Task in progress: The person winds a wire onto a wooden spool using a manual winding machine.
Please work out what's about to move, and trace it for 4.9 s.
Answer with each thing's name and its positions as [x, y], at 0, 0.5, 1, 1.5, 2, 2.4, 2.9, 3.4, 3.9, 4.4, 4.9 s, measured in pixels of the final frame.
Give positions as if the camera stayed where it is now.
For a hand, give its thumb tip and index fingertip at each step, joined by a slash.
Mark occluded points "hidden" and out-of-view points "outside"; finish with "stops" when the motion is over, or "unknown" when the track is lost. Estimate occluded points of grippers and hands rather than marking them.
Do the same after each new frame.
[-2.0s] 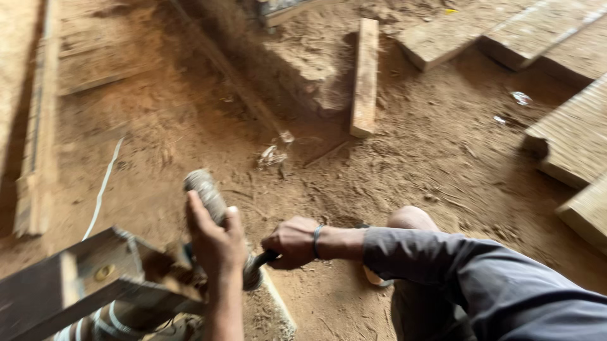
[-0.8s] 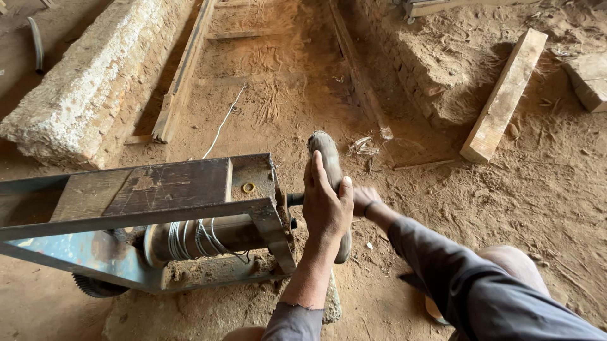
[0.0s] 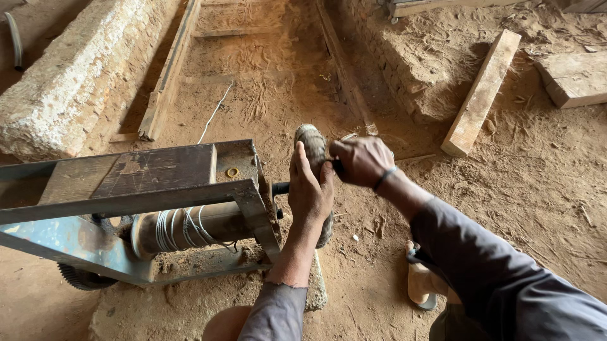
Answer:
cloth-wrapped hand wheel with crank handle: [314, 185] [312, 182] [316, 186] [315, 182] [318, 180] [331, 172] [333, 174] [340, 177] [339, 172] [330, 167] [339, 168]
left hand: [329, 161]/[296, 141] [327, 166]/[296, 145] [331, 166]/[294, 145] [333, 167]/[296, 147] [331, 198]/[300, 182] [354, 199]/[315, 181] [357, 178]/[312, 168] [378, 242]/[329, 211] [373, 231]/[331, 203] [360, 194]/[318, 163] [370, 193]/[325, 156]
right hand: [329, 154]/[339, 156] [320, 135]/[323, 132] [324, 166]/[330, 166] [341, 225]/[347, 227] [339, 200]/[354, 197] [356, 205]/[364, 199] [358, 187]/[368, 183] [370, 233]/[374, 227] [368, 223]/[372, 221] [352, 133]/[354, 127] [352, 202]/[355, 201]

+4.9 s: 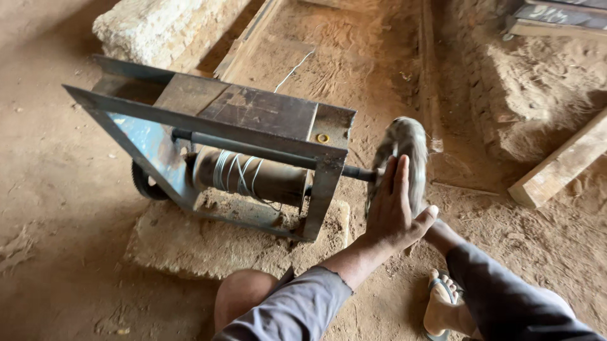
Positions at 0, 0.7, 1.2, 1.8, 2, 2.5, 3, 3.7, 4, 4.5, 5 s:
cloth-wrapped hand wheel with crank handle: [400, 173] [394, 174] [392, 180] [388, 181] [387, 179] [393, 175] [387, 183] [387, 183] [386, 186] [392, 178] [383, 185]
left hand: [434, 209]/[401, 156] [418, 198]/[396, 158] [423, 193]/[399, 153] [416, 196]/[394, 157] [418, 198]/[397, 157] [419, 189]/[401, 153] stops
right hand: [395, 211]/[398, 211] [414, 132]/[416, 130] [388, 240]/[393, 246] [408, 144]/[409, 150] [384, 198]/[386, 199] [421, 130]/[431, 143] [385, 196]/[391, 199] [415, 146]/[403, 141] [386, 224]/[393, 228] [414, 145]/[433, 158] [392, 166]/[398, 166]

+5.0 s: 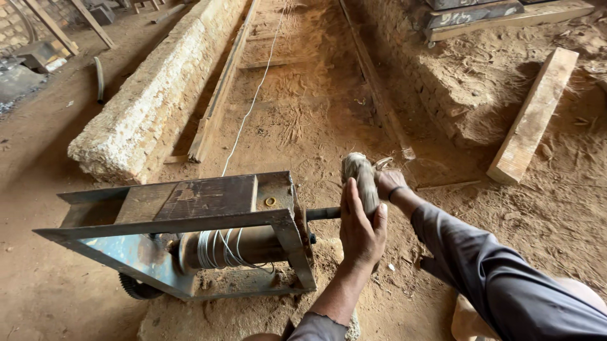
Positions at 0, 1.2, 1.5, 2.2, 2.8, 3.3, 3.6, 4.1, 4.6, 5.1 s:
left hand: [382, 204]/[349, 179] [367, 202]/[343, 171] [359, 174]/[335, 149] [351, 154]/[339, 161] [354, 151]/[350, 152] [373, 215]/[351, 193] [380, 234]/[354, 210] [385, 240]/[362, 218] [389, 224]/[363, 198] [384, 199]/[361, 170]
right hand: [368, 184]/[374, 182] [381, 248]/[392, 248] [388, 231]/[392, 223] [375, 164]/[389, 184] [375, 148]/[386, 165] [365, 145]/[377, 159] [365, 144]/[377, 157] [365, 141]/[375, 153] [364, 142]/[374, 153] [361, 149]/[374, 161]

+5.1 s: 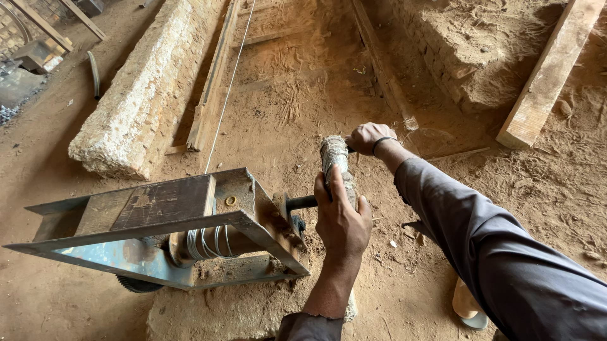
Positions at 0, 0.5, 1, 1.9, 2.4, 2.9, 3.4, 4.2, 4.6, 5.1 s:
cloth-wrapped hand wheel with crank handle: [338, 195] [338, 200] [339, 201] [337, 201] [334, 200] [330, 198] [329, 200] [328, 203] [336, 207] [342, 208]
left hand: [360, 194]/[329, 166] [345, 181]/[325, 145] [342, 159]/[325, 134] [333, 150]/[326, 149] [331, 176]/[317, 140] [333, 170]/[314, 145] [338, 173]/[313, 150] [329, 182]/[308, 142] [331, 170]/[313, 141] [334, 161]/[321, 139]
right hand: [346, 137]/[361, 148] [347, 146]/[360, 158] [348, 165]/[356, 169] [347, 191]/[352, 202] [347, 202]/[365, 214] [351, 215]/[366, 228] [351, 225]/[372, 240] [352, 240]/[370, 254] [359, 246]/[374, 254] [360, 266]/[371, 254]

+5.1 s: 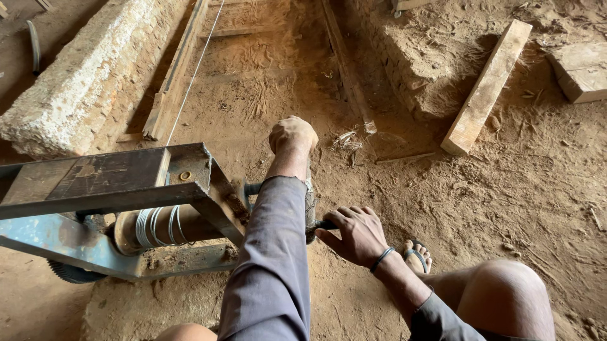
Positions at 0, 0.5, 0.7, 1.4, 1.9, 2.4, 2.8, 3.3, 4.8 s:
cloth-wrapped hand wheel with crank handle: [305, 185] [310, 181] [311, 178] [314, 184] [310, 183] [296, 186] [288, 186] [286, 181] [300, 179]
left hand: [301, 142]/[289, 122] [303, 136]/[297, 123] [304, 134]/[298, 124] [310, 125]/[307, 124] [309, 127]/[307, 131] [296, 132]/[291, 123] [299, 173]/[273, 150] [303, 185]/[272, 159] [324, 181]/[294, 141]
right hand: [318, 235]/[329, 226] [321, 206]/[330, 211] [320, 197]/[333, 208] [318, 181]/[332, 189] [322, 171]/[335, 182] [313, 145]/[325, 159] [305, 136]/[319, 148] [303, 120]/[316, 132] [314, 131]/[322, 137]

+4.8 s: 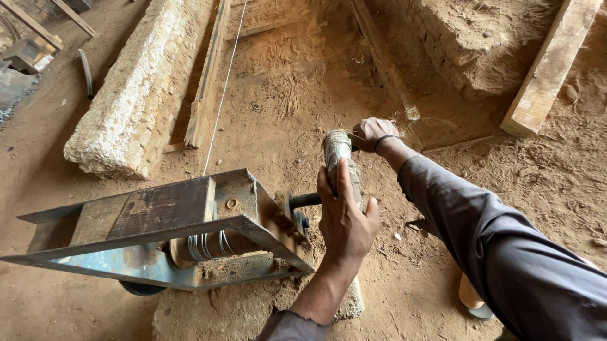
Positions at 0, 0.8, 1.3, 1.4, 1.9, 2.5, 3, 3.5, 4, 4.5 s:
left hand: [372, 198]/[336, 160] [359, 159]/[324, 130] [348, 170]/[320, 145] [347, 172]/[319, 146] [353, 183]/[324, 156] [358, 193]/[326, 162] [366, 198]/[329, 164] [352, 192]/[322, 157] [343, 188]/[316, 150] [340, 180]/[318, 144]
right hand: [351, 136]/[360, 141] [355, 173]/[373, 187] [361, 204]/[376, 215] [361, 206]/[375, 217] [364, 221]/[375, 225] [366, 218]/[378, 233] [361, 221]/[374, 238] [362, 223]/[380, 242] [358, 229]/[380, 246] [358, 233]/[379, 250]

